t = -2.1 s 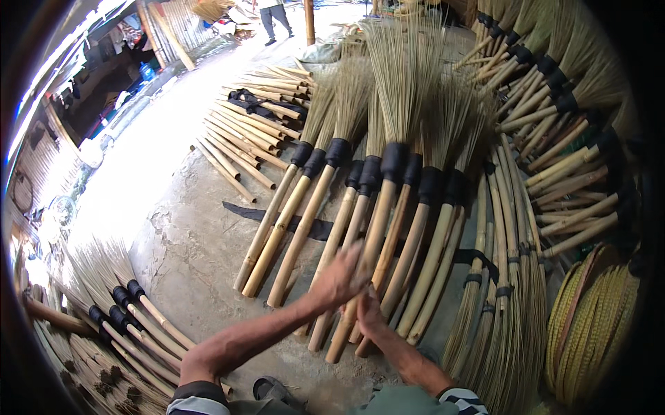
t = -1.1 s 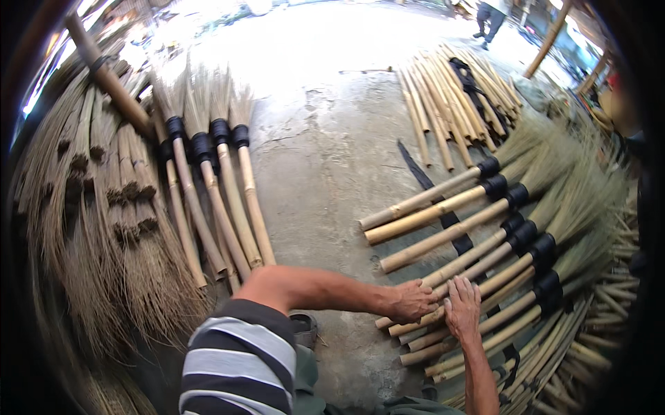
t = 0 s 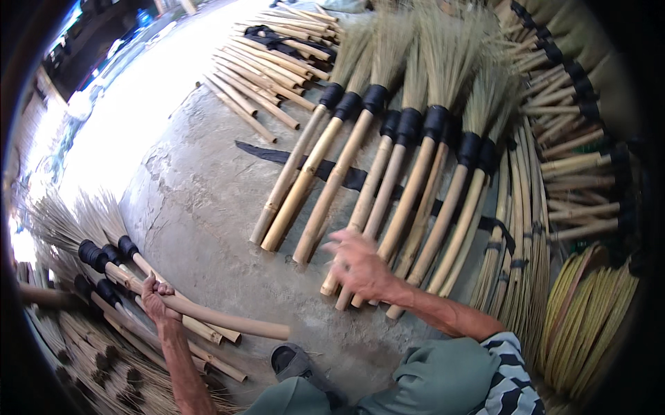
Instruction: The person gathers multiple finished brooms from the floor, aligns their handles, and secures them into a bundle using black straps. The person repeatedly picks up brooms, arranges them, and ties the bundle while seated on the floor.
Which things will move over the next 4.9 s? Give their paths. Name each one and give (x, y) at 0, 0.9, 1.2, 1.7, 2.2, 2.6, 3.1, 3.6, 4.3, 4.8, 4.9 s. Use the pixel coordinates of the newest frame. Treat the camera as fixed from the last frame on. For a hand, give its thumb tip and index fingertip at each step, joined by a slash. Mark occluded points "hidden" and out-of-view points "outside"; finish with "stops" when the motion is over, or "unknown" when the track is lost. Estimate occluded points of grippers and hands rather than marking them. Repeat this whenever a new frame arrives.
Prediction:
grass broom with bamboo handle: (112, 270) (335, 74) (326, 106) (316, 110) (302, 112) (300, 113) (299, 104) (314, 60) (315, 108) stops
left hand: (148, 274)/(150, 280) (332, 202)/(315, 183) (296, 205)/(286, 191) (286, 200)/(280, 173) (272, 229)/(265, 200) (267, 241)/(259, 217) (266, 222)/(255, 218) (273, 212)/(260, 202) (274, 220)/(263, 212) (268, 209)/(263, 184) (270, 214)/(264, 185)
right hand: (333, 269)/(328, 248) (319, 280)/(326, 258) (330, 312)/(325, 298) (343, 238)/(338, 224) (286, 273)/(282, 256) (297, 263)/(293, 248) (289, 276)/(284, 260) (291, 280)/(288, 266) (278, 201)/(272, 188) (277, 182)/(274, 169) (280, 183)/(278, 170)

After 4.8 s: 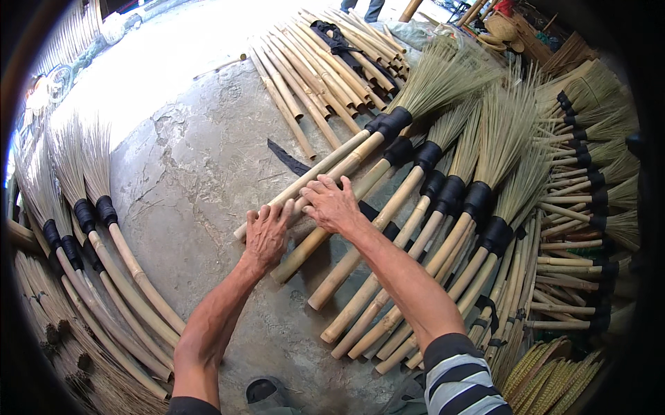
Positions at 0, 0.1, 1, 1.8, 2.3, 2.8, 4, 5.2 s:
grass broom with bamboo handle: (59, 251) (59, 251) (59, 251) (59, 251) (59, 251) (61, 251) (444, 42) (399, 155)
long black rubber strap: (391, 230) (391, 230) (370, 207) (367, 218) (382, 226) stops
left hand: (285, 232)/(290, 204) (285, 238)/(291, 206) (290, 242)/(291, 213) (292, 241)/(293, 213) (243, 274)/(245, 250) (120, 321)/(105, 322) (374, 244)/(359, 220) (302, 284)/(307, 256)
right hand: (305, 207)/(305, 190) (307, 209)/(308, 192) (299, 172)/(304, 170) (308, 151)/(311, 130) (359, 264)/(355, 245) (355, 280)/(350, 263) (284, 303)/(292, 288) (325, 276)/(321, 266)

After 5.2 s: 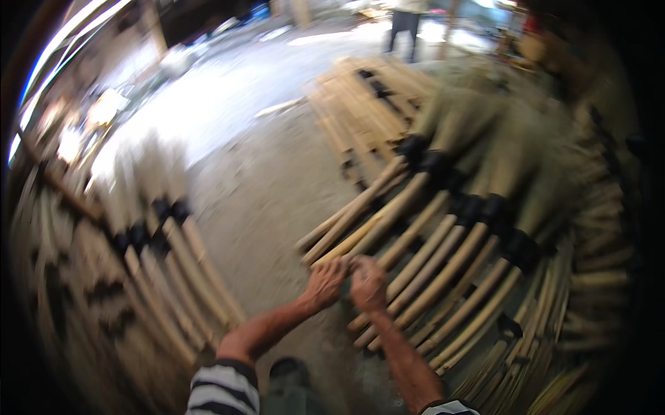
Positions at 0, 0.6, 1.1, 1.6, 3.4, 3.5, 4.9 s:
grass broom with bamboo handle: (168, 222) (169, 225) (198, 247) (214, 254) (500, 244) stops
left hand: (341, 282)/(346, 258) (205, 279)/(188, 279) (263, 293)/(263, 295) (200, 227)/(202, 235) (408, 351)/(429, 336) (408, 351)/(429, 337) (231, 269)/(225, 273)
right hand: (357, 270)/(355, 262) (348, 289)/(346, 260) (283, 334)/(284, 314) (321, 356)/(329, 336) (450, 285)/(472, 268) (446, 285)/(466, 266) (411, 306)/(410, 287)

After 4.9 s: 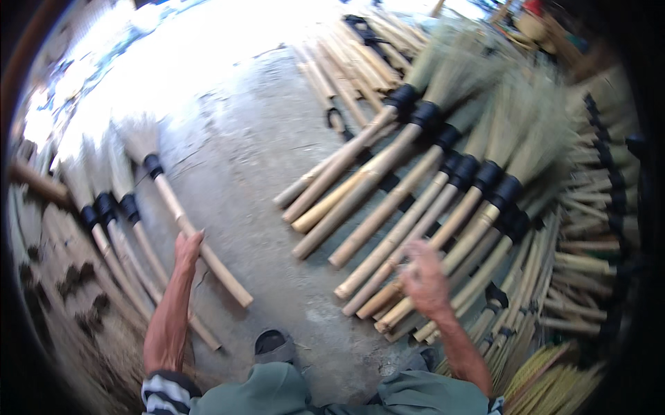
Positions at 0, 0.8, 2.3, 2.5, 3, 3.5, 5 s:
grass broom with bamboo handle: (161, 181) (311, 131) (436, 137) stops
grass broom with bamboo handle: (138, 226) (138, 226) (138, 226) (138, 228) (192, 215) (270, 196) (455, 163)
left hand: (203, 233)/(197, 238) (346, 156)/(344, 128) (222, 239)/(212, 223) (159, 259)/(145, 254) (241, 247)/(239, 250) (276, 178)/(276, 180) (290, 252)/(296, 230)
right hand: (404, 273)/(403, 252) (351, 329)/(358, 306) (396, 222)/(388, 207) (378, 206)/(375, 195) (282, 298)/(282, 274) (336, 321)/(338, 292) (366, 238)/(371, 214)

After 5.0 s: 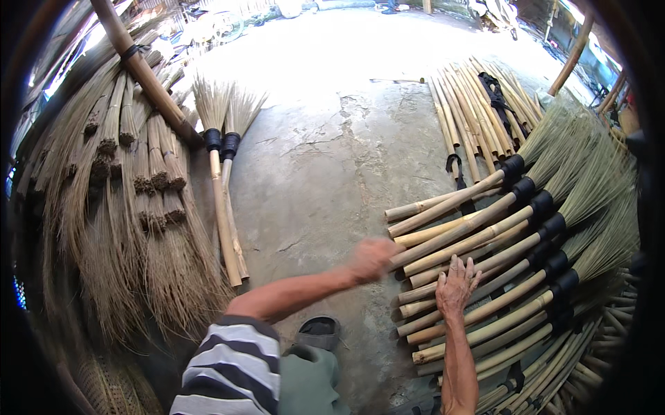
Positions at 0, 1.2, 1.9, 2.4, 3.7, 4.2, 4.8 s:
grass broom with bamboo handle: (214, 155) (287, 210) (322, 212) (516, 171) (561, 235) (550, 223) (549, 227)
grass broom with bamboo handle: (228, 163) (320, 214) (337, 208) (519, 214) (557, 272) (553, 258) (548, 262)
left hand: (377, 260)/(391, 244) (343, 308)/(345, 310) (311, 208)/(332, 200) (516, 211)/(517, 182) (468, 286)/(483, 257) (445, 322)/(473, 295) (428, 309)/(456, 292)
right hand: (443, 275)/(457, 257) (335, 321)/(343, 299) (347, 359)/(371, 315) (358, 329)/(399, 301) (505, 288)/(522, 292) (514, 257)/(521, 240) (515, 256)/(525, 237)

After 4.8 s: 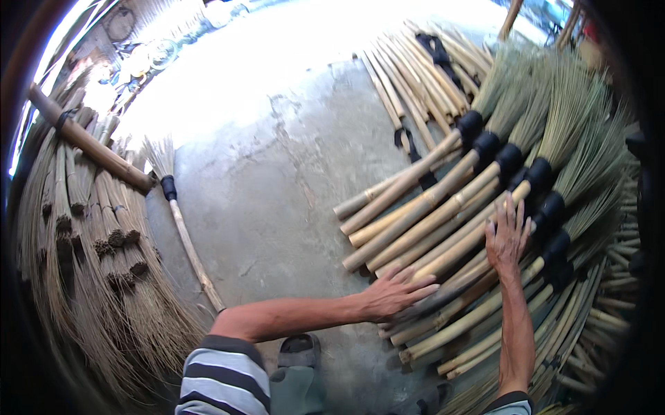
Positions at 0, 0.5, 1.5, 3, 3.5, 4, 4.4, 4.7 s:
grass broom with bamboo handle: (173, 204) (173, 204) (355, 54) (555, 234) (559, 232) (556, 215) stops
left hand: (405, 303)/(431, 280) (210, 271)/(194, 264) (331, 269)/(320, 254) (425, 332)/(445, 302) (421, 356)/(451, 340) (421, 372)/(448, 368) (409, 377)/(419, 378) (427, 364)/(431, 367)
right hand: (492, 225)/(499, 202) (488, 231)/(494, 205) (465, 338)/(475, 315) (510, 249)/(532, 252) (512, 258)/(537, 240) (524, 253)/(545, 234) (512, 268)/(534, 244) (510, 267)/(523, 251)

